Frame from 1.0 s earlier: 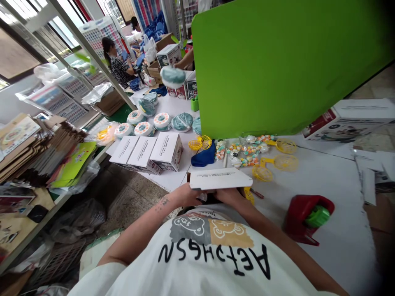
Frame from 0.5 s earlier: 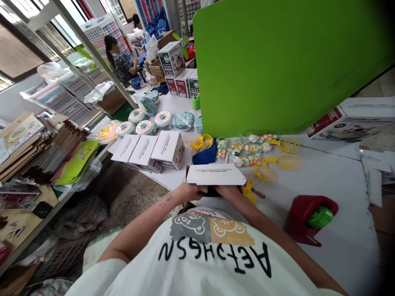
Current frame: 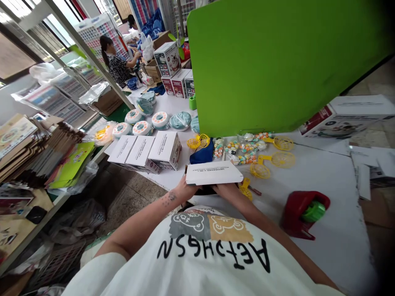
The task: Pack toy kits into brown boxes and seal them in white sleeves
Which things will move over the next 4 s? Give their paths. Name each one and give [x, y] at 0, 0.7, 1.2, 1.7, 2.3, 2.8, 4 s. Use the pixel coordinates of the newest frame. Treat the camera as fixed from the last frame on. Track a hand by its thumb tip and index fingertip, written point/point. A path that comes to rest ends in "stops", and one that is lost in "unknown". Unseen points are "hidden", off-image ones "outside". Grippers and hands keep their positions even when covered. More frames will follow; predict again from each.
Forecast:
yellow plastic mesh scoop: [260, 170] [258, 170] [282, 160] [283, 168] [264, 198] [256, 200] [224, 177]
yellow plastic mesh scoop: [283, 160] [283, 160] [280, 158] [285, 166] [288, 203] [274, 205] [229, 177]
left hand: [197, 186]/[205, 183] [201, 170]/[197, 147] [198, 171]/[199, 158] [212, 184]/[215, 179] [258, 203]/[254, 185] [252, 205]/[243, 194] unknown
right hand: [210, 185]/[207, 171] [255, 177]/[255, 176] [293, 163]/[284, 160] [286, 170]/[286, 168] [281, 201]/[278, 185] [278, 205]/[278, 179] [215, 181]/[221, 165]

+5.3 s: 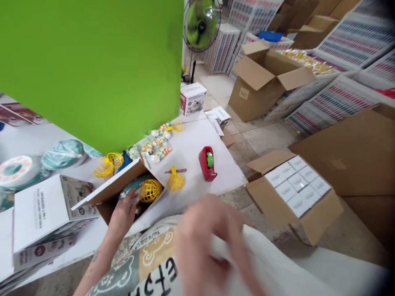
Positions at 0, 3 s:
white toy box with brown interior: [123, 196] [138, 196]
left hand: [134, 202]/[135, 189] [128, 214]/[110, 209]
right hand: [173, 222]/[163, 244] [152, 190]/[152, 175]

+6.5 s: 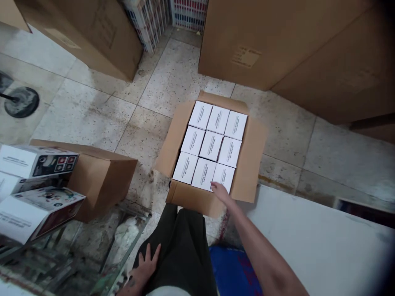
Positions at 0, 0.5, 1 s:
right hand: [213, 187]/[209, 183] [222, 162]/[220, 156] [221, 170]/[218, 162]

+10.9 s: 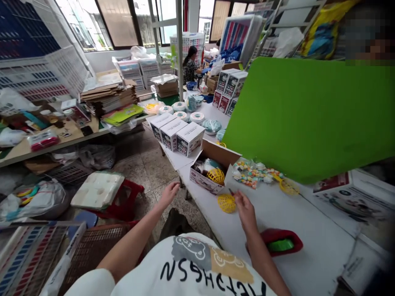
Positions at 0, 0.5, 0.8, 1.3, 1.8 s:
left hand: [179, 184]/[181, 183] [202, 161]/[199, 155] [201, 163]/[203, 152] [197, 164]/[204, 160] [198, 171]/[206, 163]
right hand: [236, 196]/[237, 190] [225, 175]/[227, 174] [224, 175]/[228, 175] [226, 180]/[231, 175] [222, 183]/[224, 176]

